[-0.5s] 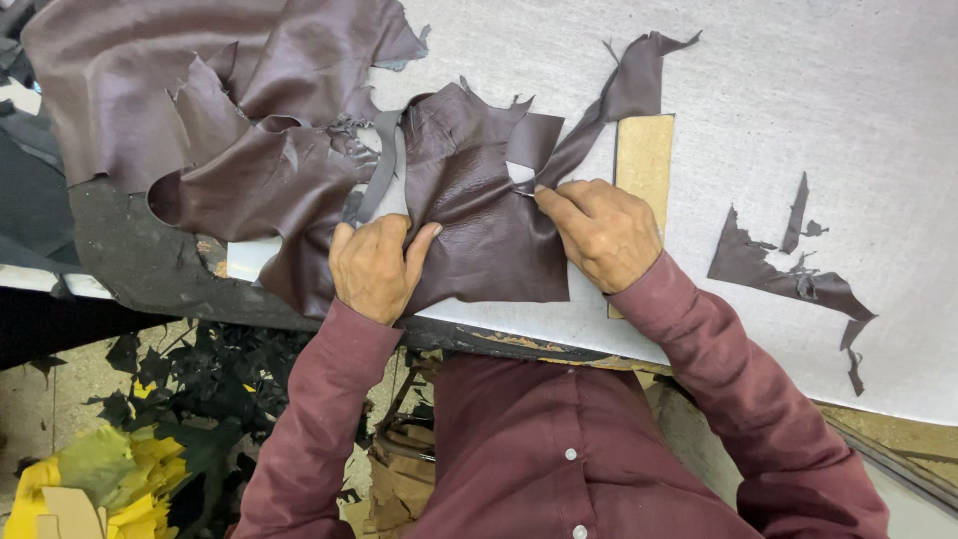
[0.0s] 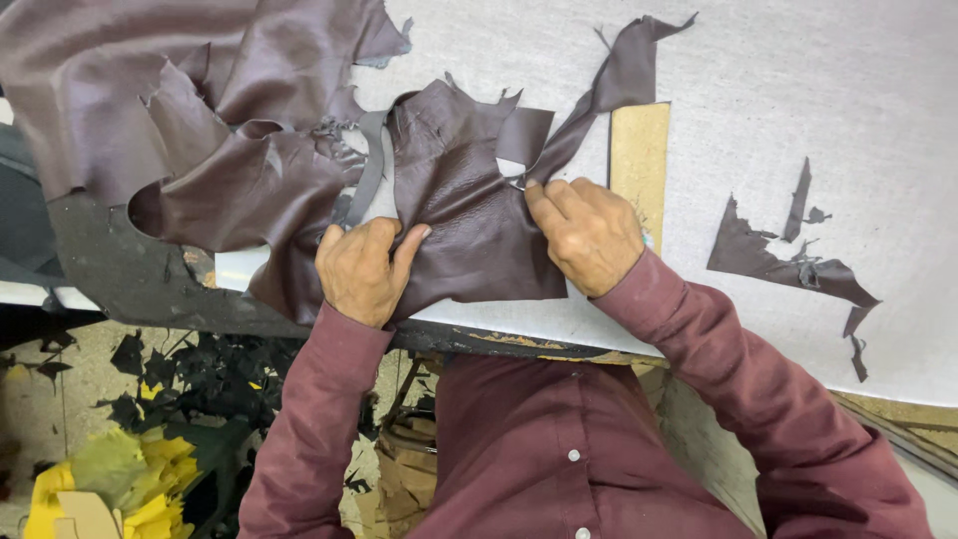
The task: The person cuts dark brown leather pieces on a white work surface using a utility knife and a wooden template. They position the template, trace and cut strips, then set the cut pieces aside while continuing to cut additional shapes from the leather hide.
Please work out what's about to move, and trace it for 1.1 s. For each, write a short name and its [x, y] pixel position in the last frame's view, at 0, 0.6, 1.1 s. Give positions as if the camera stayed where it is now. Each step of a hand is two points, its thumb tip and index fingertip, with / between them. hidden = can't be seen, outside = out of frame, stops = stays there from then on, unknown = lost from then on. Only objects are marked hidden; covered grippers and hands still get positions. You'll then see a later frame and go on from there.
dark brown leather hide: [299, 157] [219, 111] [205, 112]
wooden template: [638, 180] [645, 190] [754, 215]
utility knife: [521, 186] [656, 271] [660, 289]
rectangular brown leather strip: hidden [610, 210] [631, 200]
left hand: [423, 229]/[394, 238] [241, 176]/[204, 169] [527, 200]/[527, 168]
right hand: [555, 222]/[534, 191] [624, 260]/[689, 230] [632, 267]/[673, 258]

